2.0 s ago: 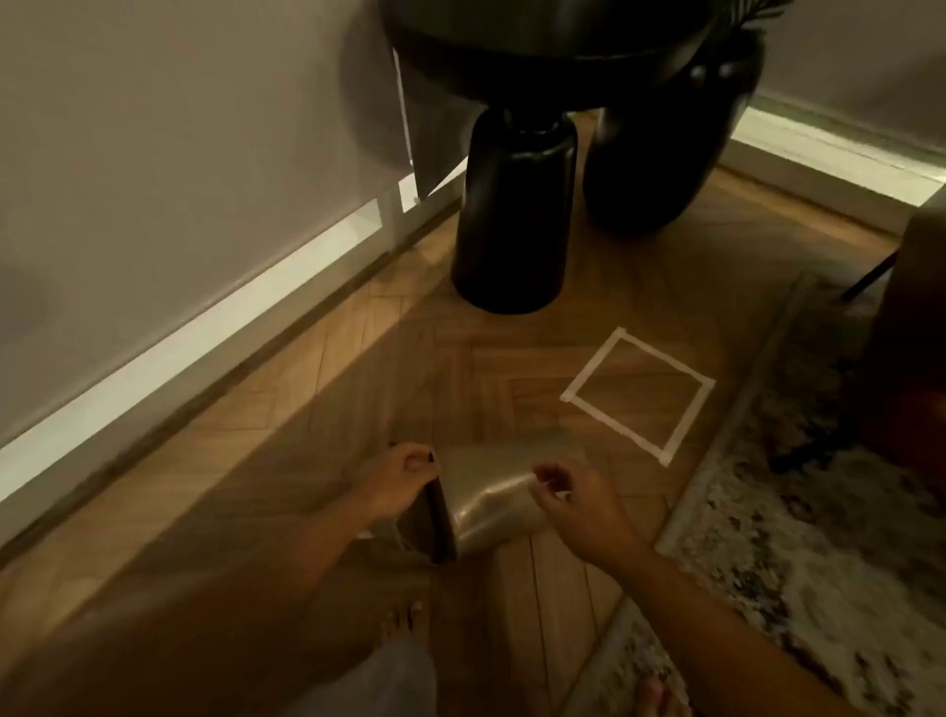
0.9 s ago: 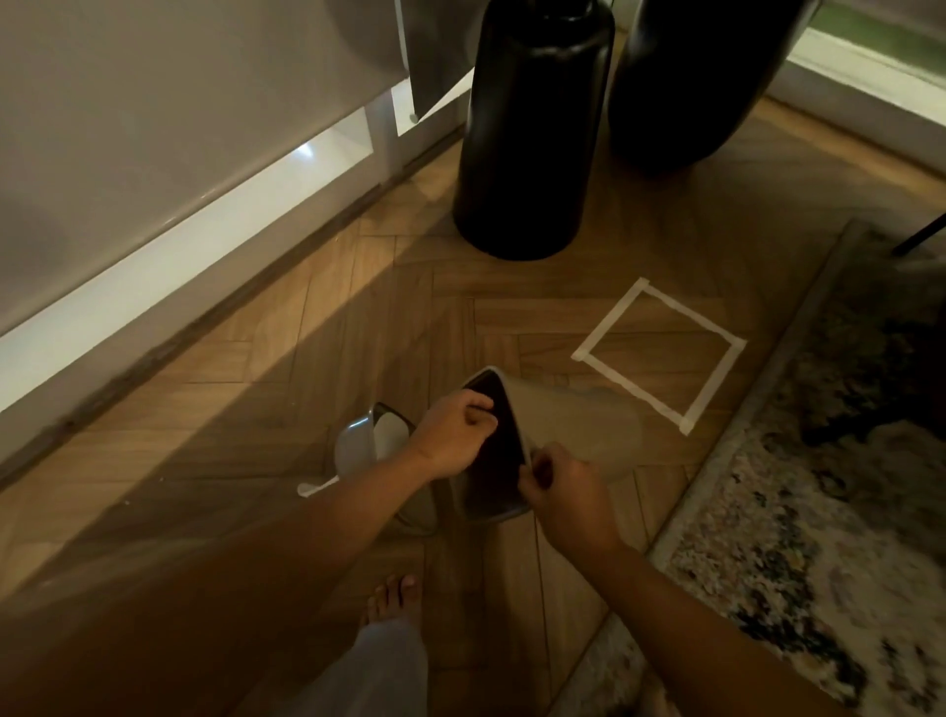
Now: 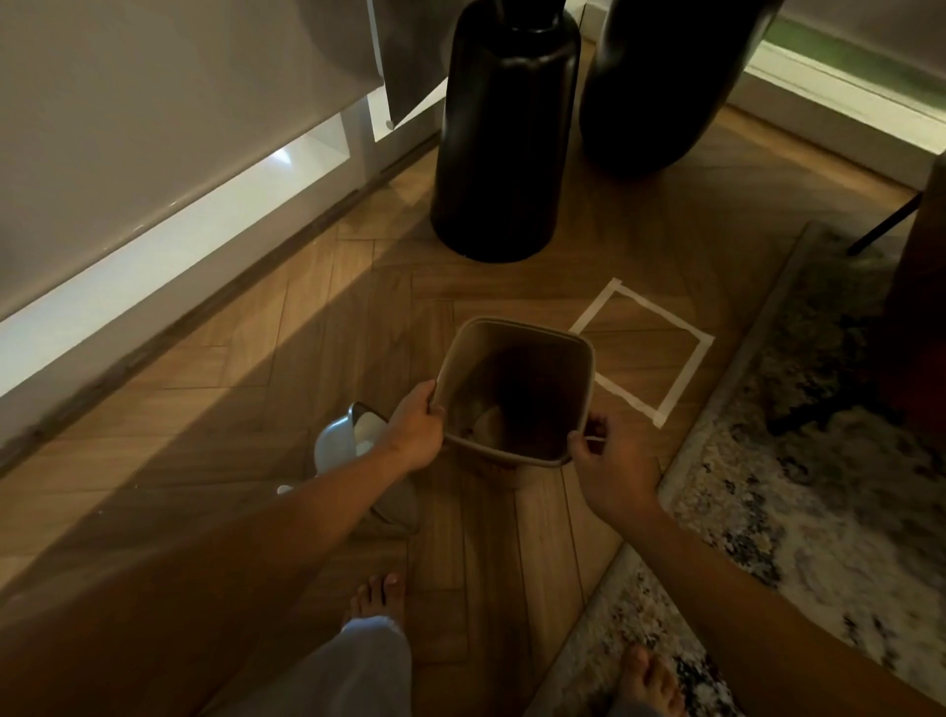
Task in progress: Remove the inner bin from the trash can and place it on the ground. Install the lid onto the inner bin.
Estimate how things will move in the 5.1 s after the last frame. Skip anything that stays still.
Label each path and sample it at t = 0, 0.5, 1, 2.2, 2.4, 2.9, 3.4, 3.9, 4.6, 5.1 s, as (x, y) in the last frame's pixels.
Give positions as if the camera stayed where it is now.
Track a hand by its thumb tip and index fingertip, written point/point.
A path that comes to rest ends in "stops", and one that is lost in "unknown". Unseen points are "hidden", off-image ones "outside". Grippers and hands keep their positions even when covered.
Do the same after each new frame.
taupe plastic bin body: (513, 399) (536, 422) (556, 429) (539, 444) stops
taupe bin lid with white swing flap: (356, 454) (356, 454) (356, 454) (300, 467) (298, 467) (287, 467) (299, 476) (328, 500) (417, 346) (574, 363)
left hand: (442, 404)/(453, 389) (470, 421)/(481, 398) (488, 421)/(492, 395) (291, 468)/(286, 449) (299, 487)/(295, 464) (284, 513)/(292, 505) (273, 491)/(260, 462) (308, 482)/(300, 464) (377, 347)/(392, 346) (506, 321)/(507, 323)
right hand: (575, 431)/(578, 418) (592, 467)/(598, 440) (604, 481)/(622, 450) (351, 468)/(362, 425) (330, 479)/(355, 429) (334, 468)/(349, 442) (342, 458)/(356, 440) (389, 449)/(390, 446) (520, 321)/(526, 297) (647, 359)/(642, 350)

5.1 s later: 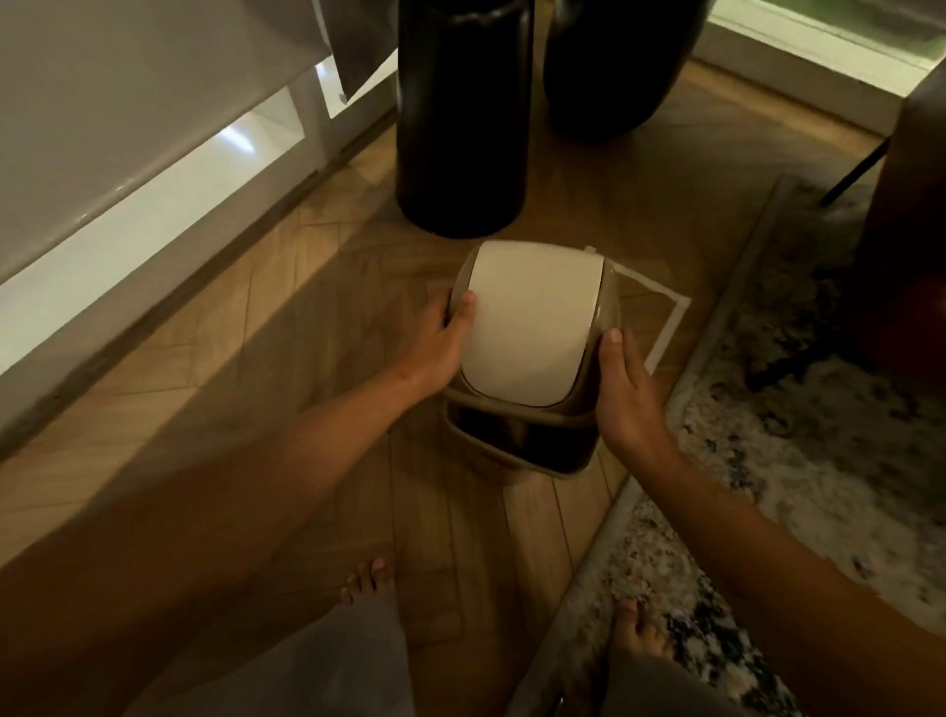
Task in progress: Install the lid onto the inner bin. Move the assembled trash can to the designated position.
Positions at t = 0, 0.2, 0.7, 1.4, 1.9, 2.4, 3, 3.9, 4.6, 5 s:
taupe plastic bin body: (520, 439) (520, 439) (520, 439) (520, 439) (520, 439) (520, 439) (520, 439) (520, 439) (554, 420) (550, 421)
taupe bin lid with white swing flap: (532, 328) (544, 362) (549, 384) (558, 426) (559, 421) (561, 426) (582, 432) (578, 399) (578, 357) (575, 352)
left hand: (469, 293)/(473, 296) (490, 329)/(495, 326) (498, 365)/(494, 346) (466, 403)/(452, 387) (467, 398)/(479, 413) (470, 402)/(479, 422) (517, 391)/(493, 362) (569, 370)/(533, 315) (542, 336)/(524, 286) (551, 379)/(526, 292)
right hand: (615, 322)/(613, 314) (613, 367)/(602, 355) (600, 400)/(614, 368) (575, 327)/(580, 302) (460, 363)/(464, 366) (460, 380)/(472, 383) (515, 320)/(516, 326) (607, 378)/(625, 347) (577, 392)/(660, 339) (559, 414)/(642, 364)

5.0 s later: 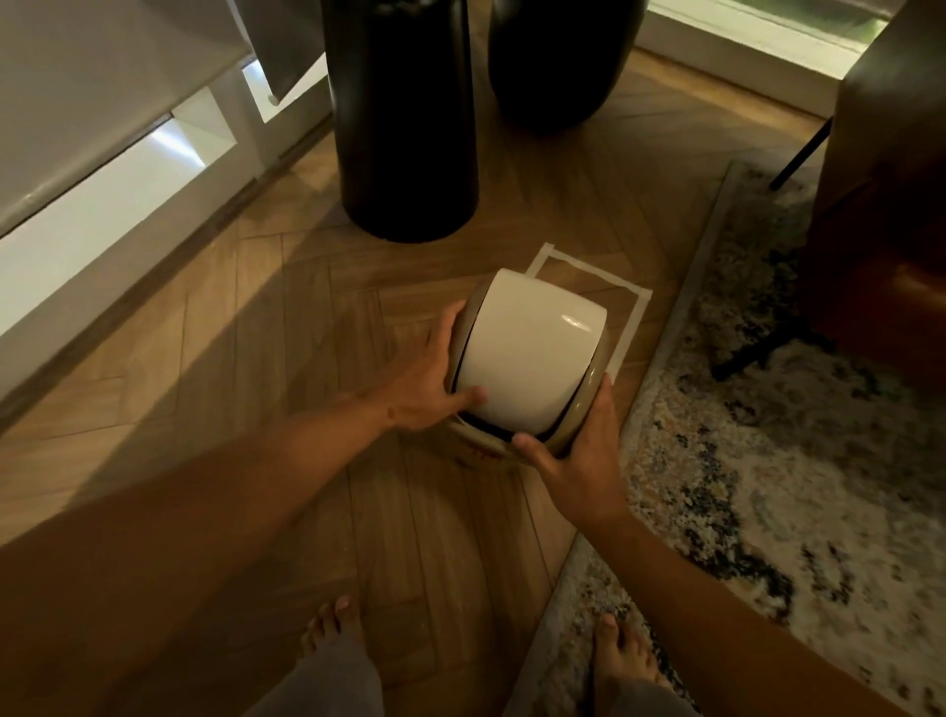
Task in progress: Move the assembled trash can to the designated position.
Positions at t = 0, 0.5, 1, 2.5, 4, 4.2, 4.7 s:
taupe plastic bin body: (506, 436) (503, 430) (510, 443) (548, 378) (601, 263) (595, 268) (613, 254)
taupe bin lid with white swing flap: (526, 359) (522, 363) (534, 376) (579, 306) (647, 177) (636, 185) (658, 173)
left hand: (501, 392)/(469, 298) (482, 437)/(466, 334) (485, 442)/(478, 340) (534, 366)/(511, 286) (607, 222)/(580, 166) (596, 234)/(573, 175) (612, 220)/(593, 165)
right hand: (514, 428)/(599, 365) (506, 445)/(577, 378) (513, 455)/(597, 388) (565, 376)/(643, 326) (634, 230)/(691, 195) (625, 244)/(684, 202) (645, 235)/(698, 189)

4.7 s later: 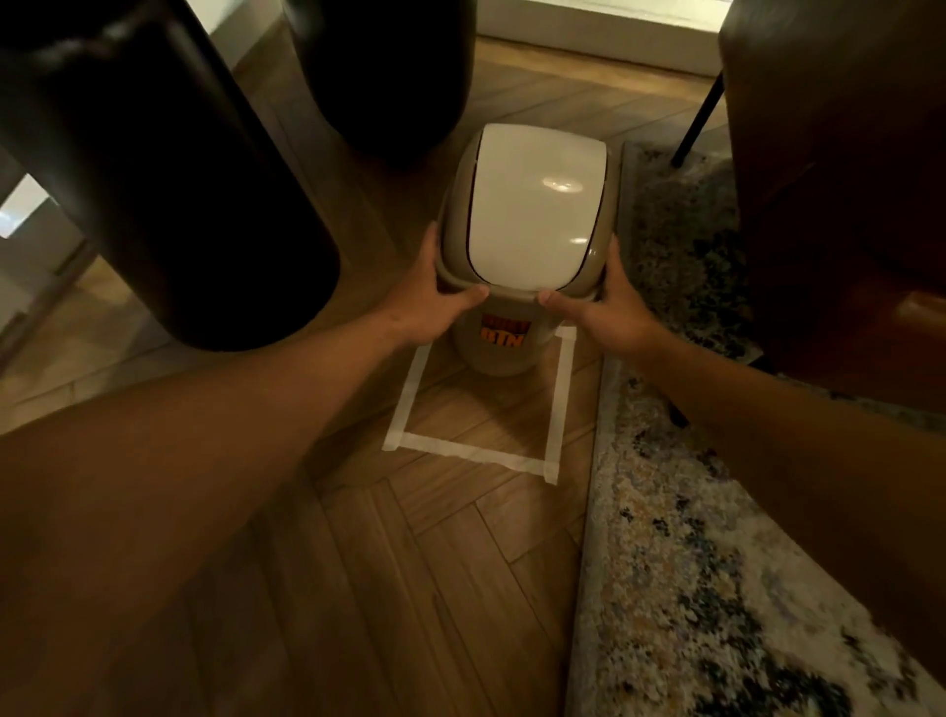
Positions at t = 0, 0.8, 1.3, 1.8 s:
taupe plastic bin body: (507, 325) (502, 336) (494, 371) (495, 386)
taupe bin lid with white swing flap: (532, 213) (521, 221) (517, 256) (520, 270)
left hand: (488, 292)/(443, 219) (447, 283)/(419, 235) (435, 317)/(411, 262) (437, 329)/(416, 269)
right hand: (538, 301)/(591, 220) (569, 302)/(604, 265) (561, 344)/(599, 304) (553, 334)/(595, 302)

